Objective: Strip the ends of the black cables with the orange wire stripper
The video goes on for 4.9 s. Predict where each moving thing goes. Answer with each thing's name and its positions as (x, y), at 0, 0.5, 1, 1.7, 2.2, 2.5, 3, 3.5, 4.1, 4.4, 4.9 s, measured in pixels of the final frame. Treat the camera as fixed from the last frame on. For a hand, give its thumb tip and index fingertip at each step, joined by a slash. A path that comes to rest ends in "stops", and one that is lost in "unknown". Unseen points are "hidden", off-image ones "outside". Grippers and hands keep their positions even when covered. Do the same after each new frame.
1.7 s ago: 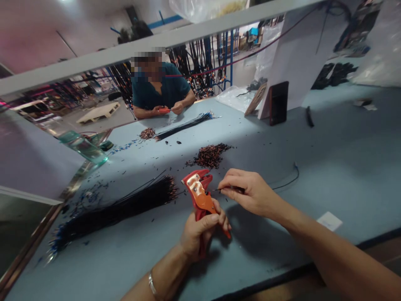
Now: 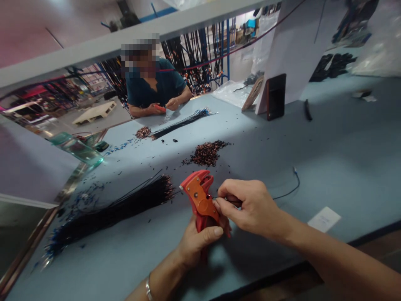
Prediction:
single black cable: (275, 198) (276, 199) (272, 205) (274, 202) (271, 205) (269, 204) (266, 204) (264, 202) (270, 205) stops
left hand: (222, 229)/(224, 222) (224, 233)/(225, 227) (223, 231)/(226, 222) (221, 231)/(223, 226) (221, 230)/(223, 226) (217, 225)/(222, 221) (217, 226)/(222, 224) (215, 227)/(215, 214) (218, 226)/(220, 224) stops
right hand: (222, 198)/(225, 206) (219, 200)/(219, 207) (219, 216)/(205, 220) (218, 198)/(208, 200) (218, 200)/(207, 203) (216, 201)/(206, 202) (218, 208)/(205, 208) (219, 217)/(207, 213) (224, 209)/(210, 210) stops

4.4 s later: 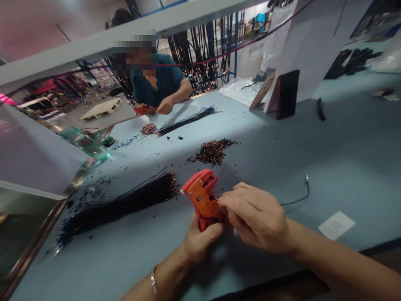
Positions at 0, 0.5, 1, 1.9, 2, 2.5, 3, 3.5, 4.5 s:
orange wire stripper: (205, 208) (206, 209) (208, 210) (208, 208) (207, 205) (199, 200) (205, 204) (210, 207) (212, 210)
single black cable: (283, 205) (283, 205) (281, 205) (283, 206) (281, 206) (278, 207) (289, 202) (294, 195) (294, 193)
left hand: (226, 227)/(227, 221) (227, 224)/(228, 222) (228, 222)/(227, 229) (223, 219)/(219, 226) (222, 217)/(218, 223) (217, 210)/(218, 206) (224, 220)/(225, 213) (229, 231)/(231, 222) (230, 237)/(233, 227)
right hand: (232, 207)/(219, 209) (231, 208)/(220, 211) (228, 208)/(218, 211) (227, 206)/(218, 207) (226, 205)/(217, 206) (225, 193)/(216, 193) (227, 187)/(225, 193) (234, 174)/(230, 177) (232, 177)/(229, 181)

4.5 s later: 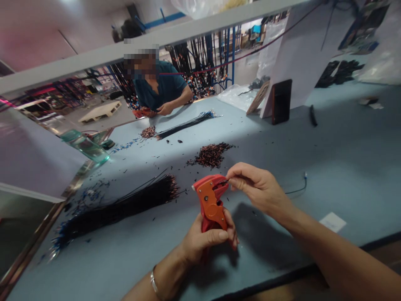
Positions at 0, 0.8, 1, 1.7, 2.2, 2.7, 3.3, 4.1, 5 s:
orange wire stripper: (211, 211) (211, 210) (211, 211) (212, 210) (211, 209) (211, 207) (191, 197) (201, 201) (207, 206)
single black cable: (287, 193) (291, 196) (294, 196) (295, 198) (283, 192) (282, 193) (282, 190) (272, 187) (277, 189)
left hand: (228, 235)/(232, 227) (229, 231)/(231, 226) (228, 228)/(229, 229) (227, 223)/(224, 231) (225, 221)/(220, 232) (226, 225)/(225, 227) (206, 206)/(209, 202) (218, 215)/(219, 204) (225, 227)/(228, 216)
right hand: (230, 179)/(228, 183) (229, 181)/(227, 185) (229, 181)/(227, 185) (229, 179)/(229, 184) (231, 179)/(230, 186) (229, 177)/(227, 184) (232, 171)/(231, 178) (228, 185)/(220, 186) (229, 192)/(223, 193)

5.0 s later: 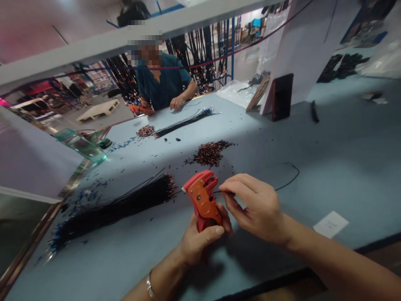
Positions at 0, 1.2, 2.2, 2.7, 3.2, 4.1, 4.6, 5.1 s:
orange wire stripper: (205, 207) (205, 209) (205, 208) (206, 208) (206, 208) (208, 207) (196, 202) (190, 198)
single black cable: (278, 190) (275, 193) (272, 195) (271, 195) (270, 196) (273, 197) (268, 190) (265, 192)
left hand: (223, 229)/(226, 217) (225, 231)/(228, 224) (224, 230)/(228, 222) (225, 227)/(227, 224) (225, 222)/(225, 229) (221, 220)/(219, 231) (213, 213)/(215, 200) (208, 211)/(214, 200)
right hand: (227, 193)/(221, 194) (227, 197)/(219, 199) (228, 200)/(215, 203) (229, 201)/(215, 204) (227, 201)/(214, 204) (225, 200)/(215, 202) (221, 193)/(217, 195) (221, 198)/(214, 200)

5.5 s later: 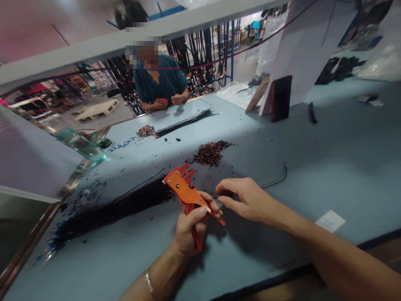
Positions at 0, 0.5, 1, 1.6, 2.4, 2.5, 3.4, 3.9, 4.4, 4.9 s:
orange wire stripper: (187, 197) (201, 204) (206, 209) (207, 211) (208, 212) (208, 212) (209, 212) (207, 208) (195, 202) (197, 200)
single black cable: (264, 188) (277, 182) (277, 175) (275, 173) (275, 171) (275, 171) (274, 173) (271, 176) (274, 173) (267, 175)
left hand: (207, 208)/(210, 199) (216, 222)/(224, 205) (221, 232)/(229, 215) (224, 238)/(233, 220) (225, 233)/(227, 232) (226, 231)/(226, 233) (226, 228)/(221, 236) (223, 227)/(220, 230) (212, 216)/(214, 216) (215, 213)/(216, 203)
right hand: (222, 197)/(218, 199) (228, 178)/(224, 181) (231, 177)/(224, 180) (230, 179)/(226, 187) (229, 180)/(227, 188) (229, 180)/(227, 188) (233, 182)/(226, 187) (229, 180)/(223, 182) (230, 175)/(226, 179) (225, 183)/(220, 186)

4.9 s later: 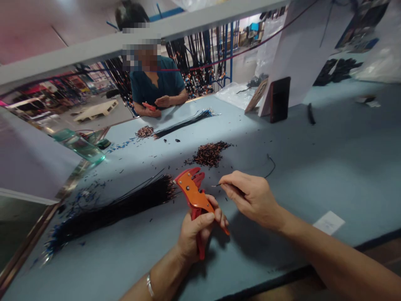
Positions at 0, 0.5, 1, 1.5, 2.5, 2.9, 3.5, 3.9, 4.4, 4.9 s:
orange wire stripper: (197, 201) (201, 205) (204, 208) (205, 208) (201, 205) (204, 208) (207, 213) (205, 215) (199, 207) (202, 208)
single black cable: (266, 176) (258, 178) (246, 172) (247, 175) (275, 184) (274, 186) (268, 189) (268, 192) (263, 188) (272, 188)
left hand: (214, 214)/(216, 204) (221, 224)/(223, 213) (220, 233)/(229, 221) (222, 234)/(230, 225) (220, 224)/(222, 212) (226, 230)/(227, 216) (227, 234)/(229, 217) (225, 231)/(224, 220) (218, 221)/(221, 213) (223, 226)/(225, 218)
right hand: (225, 184)/(219, 187) (222, 190)/(214, 195) (221, 193)/(214, 198) (223, 192)/(214, 199) (222, 193)/(225, 198) (224, 198)/(225, 204) (224, 203)/(225, 214) (220, 206)/(218, 213) (218, 203)/(216, 205) (224, 200)/(226, 214)

